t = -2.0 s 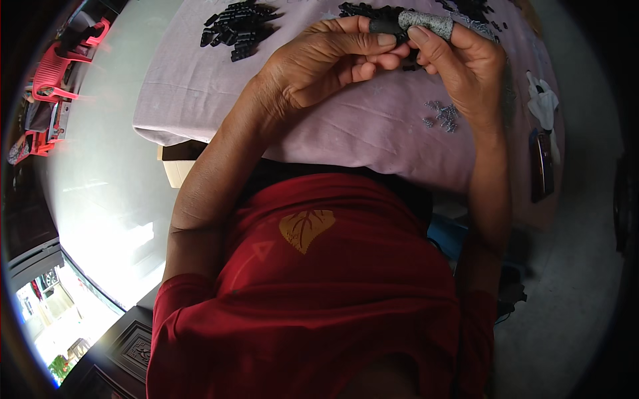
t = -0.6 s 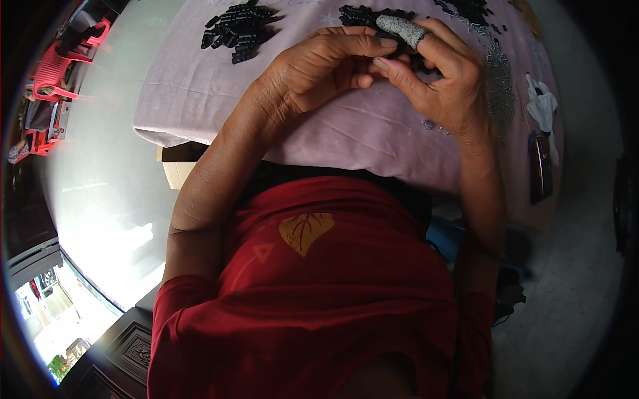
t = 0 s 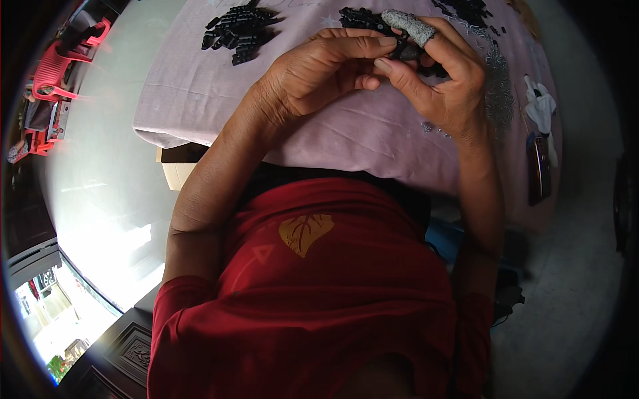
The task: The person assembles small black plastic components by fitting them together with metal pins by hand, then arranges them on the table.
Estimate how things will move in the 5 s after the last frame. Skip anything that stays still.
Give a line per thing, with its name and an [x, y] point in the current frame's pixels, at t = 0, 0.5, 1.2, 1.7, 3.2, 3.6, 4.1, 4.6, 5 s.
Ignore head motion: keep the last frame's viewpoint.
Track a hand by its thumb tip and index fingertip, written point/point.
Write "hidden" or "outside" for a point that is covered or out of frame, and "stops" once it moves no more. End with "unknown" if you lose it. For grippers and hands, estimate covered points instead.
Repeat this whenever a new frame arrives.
black plastic link assembly: [398, 49] [396, 48] [399, 49] [398, 46] [250, 8] hidden hidden hidden hidden
left hand: [381, 41]/[398, 46] [379, 40]/[396, 46] [378, 39]/[396, 45] [376, 38]/[393, 44] [241, 21]/[237, 13] [303, 33]/[303, 20] [365, 72]/[361, 50] [221, 173]/[226, 173] [211, 225]/[214, 212]
right hand: [384, 62]/[391, 26] [379, 60]/[386, 32] [385, 59]/[391, 34] [387, 54]/[390, 31] [389, 54]/[403, 56] [378, 76]/[389, 76] [425, 74]/[442, 80] [435, 87]/[453, 92] [438, 88]/[451, 94]

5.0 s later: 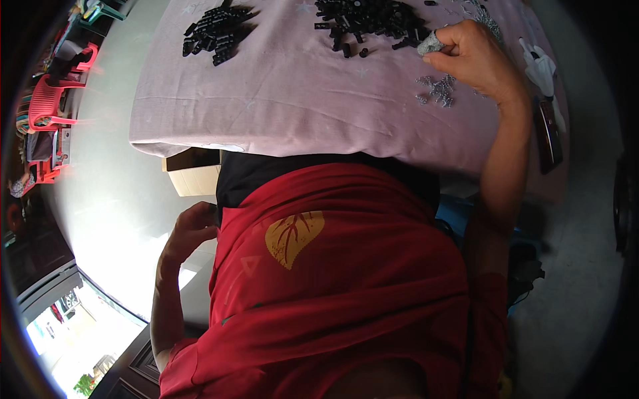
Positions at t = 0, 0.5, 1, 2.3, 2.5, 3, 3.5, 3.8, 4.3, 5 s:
small metal pins: hidden hidden hidden hidden hidden hidden hidden [427, 71] [386, 33] [390, 22]
left hand: [219, 226]/[221, 213] [220, 193]/[213, 200] [220, 209]/[223, 199] [222, 200]/[220, 197] [219, 202]/[219, 198] [210, 206]/[219, 194] [226, 202]/[222, 199] [227, 198]/[220, 196] [218, 187]/[215, 186] [334, 52]/[340, 30]
right hand: [427, 57]/[441, 62] [431, 74]/[456, 77] [426, 96]/[448, 97] [453, 87]/[466, 90] [448, 92]/[461, 94] [452, 97]/[463, 102] [441, 99]/[446, 98] [437, 92]/[440, 90] [409, 33]/[423, 32] [398, 26]/[416, 38]

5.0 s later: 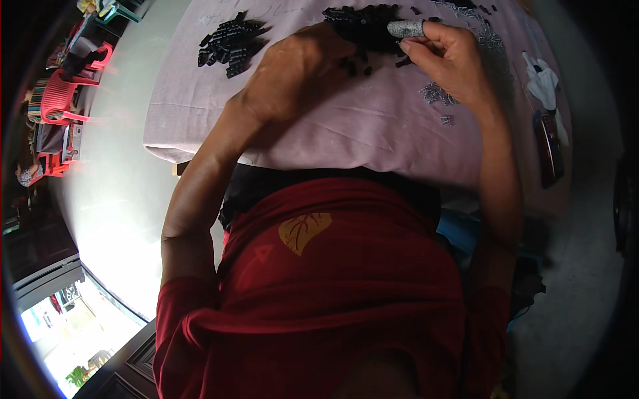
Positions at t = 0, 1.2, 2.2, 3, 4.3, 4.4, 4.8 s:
small metal pins: [399, 41] [391, 44] [382, 61] hidden hidden hidden hidden
left hand: [345, 70]/[352, 48] [359, 45]/[367, 47] [367, 54]/[376, 56] [356, 41]/[366, 44] [353, 41]/[369, 44] [357, 45]/[372, 46] [364, 50]/[376, 49]
right hand: [406, 45]/[423, 57] [406, 52]/[397, 36] [393, 63]/[393, 54] [390, 48]/[385, 34] [388, 52]/[385, 44] [386, 54]/[385, 47] [386, 63]/[383, 52]

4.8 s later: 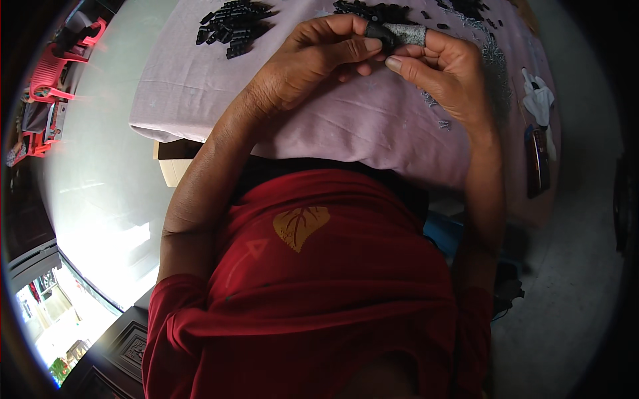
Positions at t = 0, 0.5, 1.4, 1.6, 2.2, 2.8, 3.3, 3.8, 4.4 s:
black plastic link assembly: [386, 48] [382, 35] [380, 34] [384, 40] [387, 43] [387, 48] [381, 50] [386, 41] [383, 40]
left hand: [374, 45]/[385, 46] [363, 34]/[378, 38] [361, 30]/[374, 36] [367, 35]/[378, 39] [367, 38]/[378, 44] [365, 43]/[375, 48] [362, 43]/[370, 48] [367, 35]/[376, 37] [364, 32]/[376, 42]
right hand: [393, 61]/[391, 50] [396, 50]/[395, 44] [410, 38]/[405, 32] [413, 39]/[407, 32] [406, 43]/[401, 27] [404, 49]/[398, 35] [401, 41]/[391, 34] [408, 42]/[399, 31] [425, 47]/[423, 39]

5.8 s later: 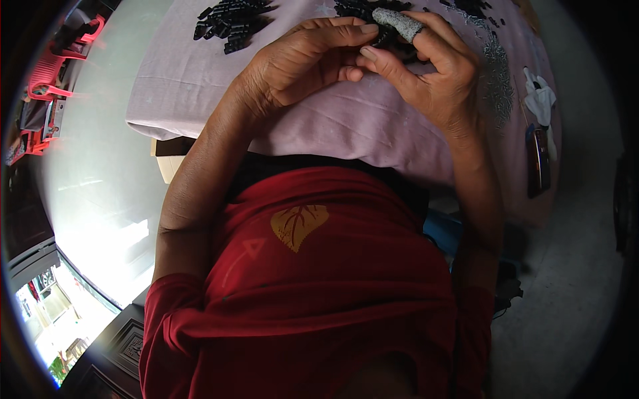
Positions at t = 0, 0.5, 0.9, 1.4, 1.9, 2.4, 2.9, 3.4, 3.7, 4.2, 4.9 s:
black plastic link assembly: [383, 38] [387, 42] [386, 39] [388, 39] [383, 35] [392, 34] [384, 43] [387, 34] [392, 35] [352, 20] hidden
left hand: [363, 30]/[383, 37] [362, 35]/[383, 39] [362, 31]/[384, 36] [362, 30]/[382, 36] [357, 28]/[378, 31] [361, 28]/[383, 32] [360, 35]/[377, 42] [357, 25]/[382, 34] [360, 23]/[381, 33] [337, 23]/[346, 26] [355, 24]/[354, 9]
right hand: [378, 50]/[393, 12] [378, 47]/[392, 6] [383, 44]/[393, 9] [383, 41]/[395, 6] [379, 38]/[390, 9] [399, 40]/[417, 13] [376, 48]/[382, 30] [389, 35]/[400, 8] [385, 43]/[394, 26] [380, 46]/[387, 22] [409, 41]/[421, 43]

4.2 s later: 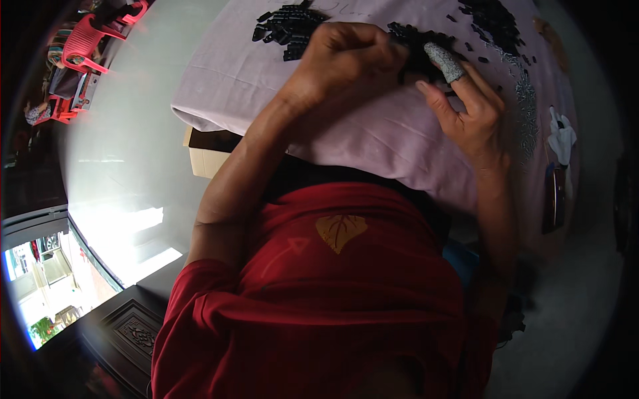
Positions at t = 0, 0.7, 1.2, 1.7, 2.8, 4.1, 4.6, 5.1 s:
left hand: [391, 51]/[397, 55] [403, 52]/[403, 38] [396, 62]/[397, 51] [401, 64]/[399, 58] [404, 98]/[394, 51] [365, 165]/[373, 103] [342, 135]/[365, 105] [344, 181]/[356, 161]
right hand: [426, 77]/[434, 56] [449, 74]/[459, 77] [436, 86]/[446, 88] [438, 87]/[440, 83] [464, 152]/[472, 140] [470, 163]/[484, 140] [476, 149]/[487, 131] [476, 146]/[485, 136]

